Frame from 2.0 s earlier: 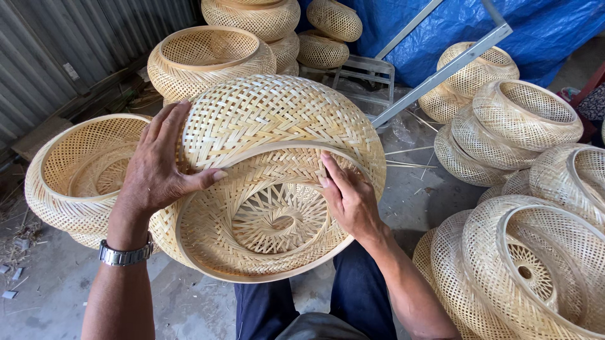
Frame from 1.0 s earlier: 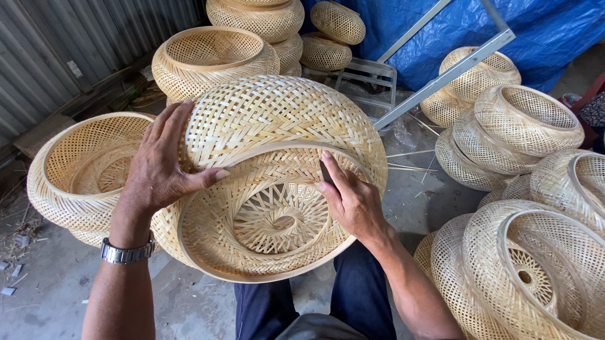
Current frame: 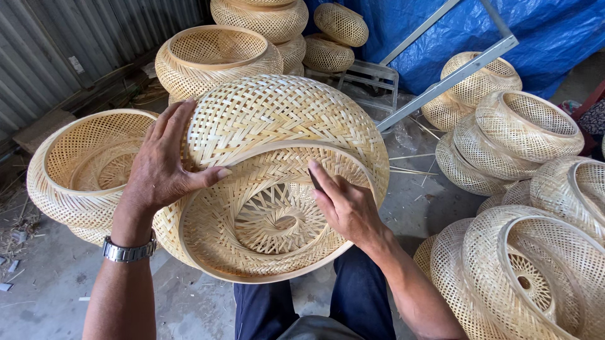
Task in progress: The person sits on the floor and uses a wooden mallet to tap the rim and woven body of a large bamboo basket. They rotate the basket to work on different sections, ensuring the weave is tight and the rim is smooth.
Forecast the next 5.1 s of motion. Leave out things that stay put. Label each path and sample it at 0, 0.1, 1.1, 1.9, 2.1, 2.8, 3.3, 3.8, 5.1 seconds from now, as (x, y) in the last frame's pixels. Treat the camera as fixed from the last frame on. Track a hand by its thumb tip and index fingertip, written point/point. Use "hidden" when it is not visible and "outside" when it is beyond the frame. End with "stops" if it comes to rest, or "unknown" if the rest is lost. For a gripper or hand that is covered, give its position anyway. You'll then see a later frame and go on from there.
knife with wooden handle: (331, 195) (331, 191) (320, 236) (339, 193) (319, 245) (337, 197) (330, 199) (333, 190) (379, 203)
left hand: (229, 180)/(192, 103) (229, 180)/(193, 104) (228, 179)/(192, 103) (232, 179)/(197, 102) (230, 177)/(195, 102) (219, 169)/(190, 102) (221, 148)/(197, 100) (222, 149)/(199, 100) (225, 180)/(189, 102)
right hand: (315, 193)/(316, 164) (313, 189)/(317, 157) (276, 238)/(261, 227) (304, 189)/(300, 164) (276, 245)/(260, 228) (320, 192)/(325, 160) (292, 194)/(289, 163) (285, 181)/(285, 148) (355, 196)/(352, 184)

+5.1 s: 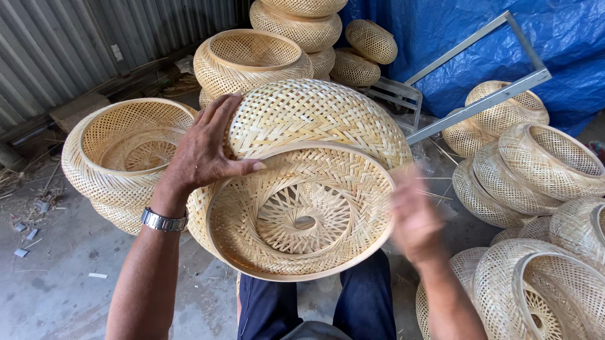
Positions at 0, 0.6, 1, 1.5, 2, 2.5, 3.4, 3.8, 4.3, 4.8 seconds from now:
large woven bamboo basket: (301, 179) (305, 179) (306, 180) (307, 180) (313, 183) (315, 183) (307, 176) stops
knife with wooden handle: (412, 215) (361, 243) (321, 233) (322, 231) (329, 232) (368, 246) (410, 273) (380, 278) (371, 229) (365, 206)
left hand: (264, 174)/(240, 96) (261, 161)/(238, 97) (270, 166)/(242, 97) (271, 165)/(243, 97) (283, 185)/(255, 101) (288, 177)/(259, 99) (245, 140)/(232, 96) (242, 144)/(225, 98) (258, 144)/(234, 95) (261, 146)/(238, 96)
right hand: (388, 206)/(388, 194) (346, 226)/(355, 194) (298, 210)/(317, 174) (302, 207)/(311, 176) (318, 205)/(326, 180) (375, 210)/(388, 191) (433, 230)/(412, 228) (402, 228)/(385, 239) (353, 216)/(354, 186) (319, 200)/(316, 165)

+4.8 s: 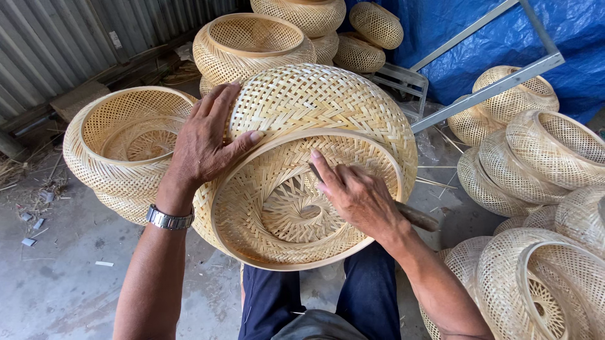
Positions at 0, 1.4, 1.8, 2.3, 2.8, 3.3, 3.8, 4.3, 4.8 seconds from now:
large woven bamboo basket: (305, 167) (303, 168) (296, 165) (297, 165) (291, 163) (339, 177) (343, 183) (346, 180) (342, 177)
knife with wooden handle: (367, 196) (322, 211) (411, 221) (394, 257) (379, 264) (455, 265) (495, 242) (468, 150) (440, 127)
left hand: (261, 136)/(237, 85) (260, 135)/(233, 86) (244, 132)/(217, 85) (227, 135)/(205, 90) (199, 143)/(179, 99) (229, 186)/(216, 150) (241, 191)/(229, 155) (240, 180)/(232, 148) (336, 113)/(331, 60)
right hand: (321, 190)/(317, 155) (311, 183)/(315, 158) (420, 180)/(434, 158) (403, 212)/(391, 218) (391, 205)/(374, 219) (470, 206)/(446, 218) (491, 195)/(481, 185) (435, 161)/(448, 125) (403, 140)/(414, 115)

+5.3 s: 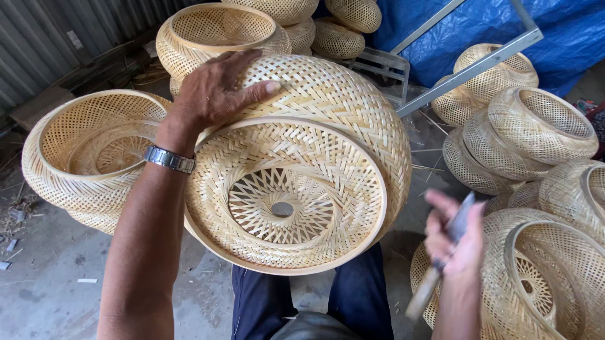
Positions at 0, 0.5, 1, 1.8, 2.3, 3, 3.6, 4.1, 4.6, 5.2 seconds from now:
large woven bamboo basket: (295, 164) (290, 159) (291, 155) (287, 152) (287, 152) (285, 154) stops
knife with wooden handle: (441, 257) (380, 303) (377, 261) (332, 224) (349, 224) (332, 200) (343, 208) (344, 208) (332, 227) (335, 254)
left hand: (272, 94)/(258, 53) (263, 85)/(244, 49) (265, 85)/(245, 48) (264, 82)/(238, 49) (266, 82)/(239, 52) (267, 83)/(239, 51) (267, 86)/(239, 54) (266, 87)/(239, 54) (265, 86)/(238, 55) (257, 85)/(231, 49)
right hand: (480, 204)/(426, 196) (392, 265)/(374, 258) (367, 238)/(370, 213) (315, 194)/(335, 163) (340, 186)/(349, 164) (313, 202)/(318, 163) (307, 198)/(294, 174) (304, 198)/(297, 165) (289, 220)/(272, 207) (304, 242)/(296, 216)

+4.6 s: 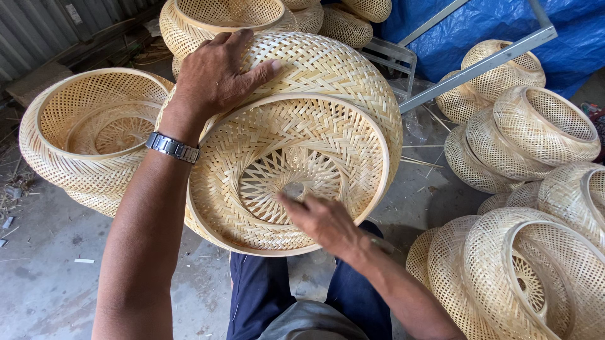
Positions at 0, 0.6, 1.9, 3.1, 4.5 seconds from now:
knife with wooden handle: (336, 219) (338, 246) (391, 202) (332, 204) (313, 216)
left hand: (276, 71)/(248, 37) (268, 69)/(241, 30) (270, 68)/(241, 30) (262, 66)/(232, 30) (263, 66)/(233, 30)
right hand: (292, 210)/(276, 196) (308, 232)/(300, 207) (338, 190)/(339, 160) (316, 199)/(323, 166) (289, 211)/(291, 184)

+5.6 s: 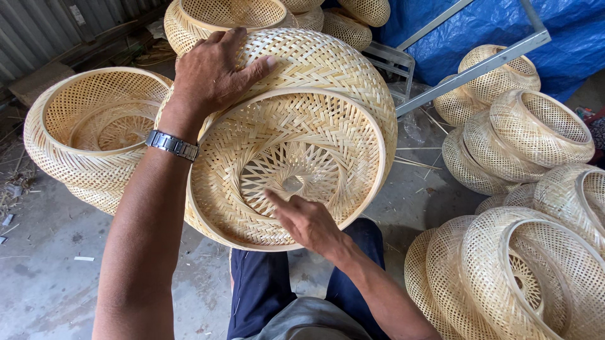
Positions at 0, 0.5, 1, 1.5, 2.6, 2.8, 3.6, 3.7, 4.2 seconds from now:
large woven bamboo basket: (286, 140) (286, 139) (286, 139) (285, 140) (284, 140) (283, 139) (283, 141) (282, 140) (267, 137)
knife with wooden handle: (304, 225) (316, 209) (322, 211) (381, 194) (388, 193) (380, 189) (336, 249) (337, 252) (356, 257)
left hand: (274, 68)/(239, 28) (275, 66)/(241, 32) (273, 66)/(239, 28) (273, 66)/(240, 29) (273, 66)/(239, 30) (271, 66)/(238, 31) (265, 68)/(233, 32) (257, 67)/(228, 32) (212, 62)/(185, 33)
right hand: (277, 210)/(275, 185) (292, 186)/(299, 155) (297, 191)/(297, 167) (339, 177)/(344, 158) (337, 172)/(329, 146) (348, 173)/(324, 152) (293, 253)/(271, 246) (303, 249)/(290, 228) (364, 211)/(344, 213)

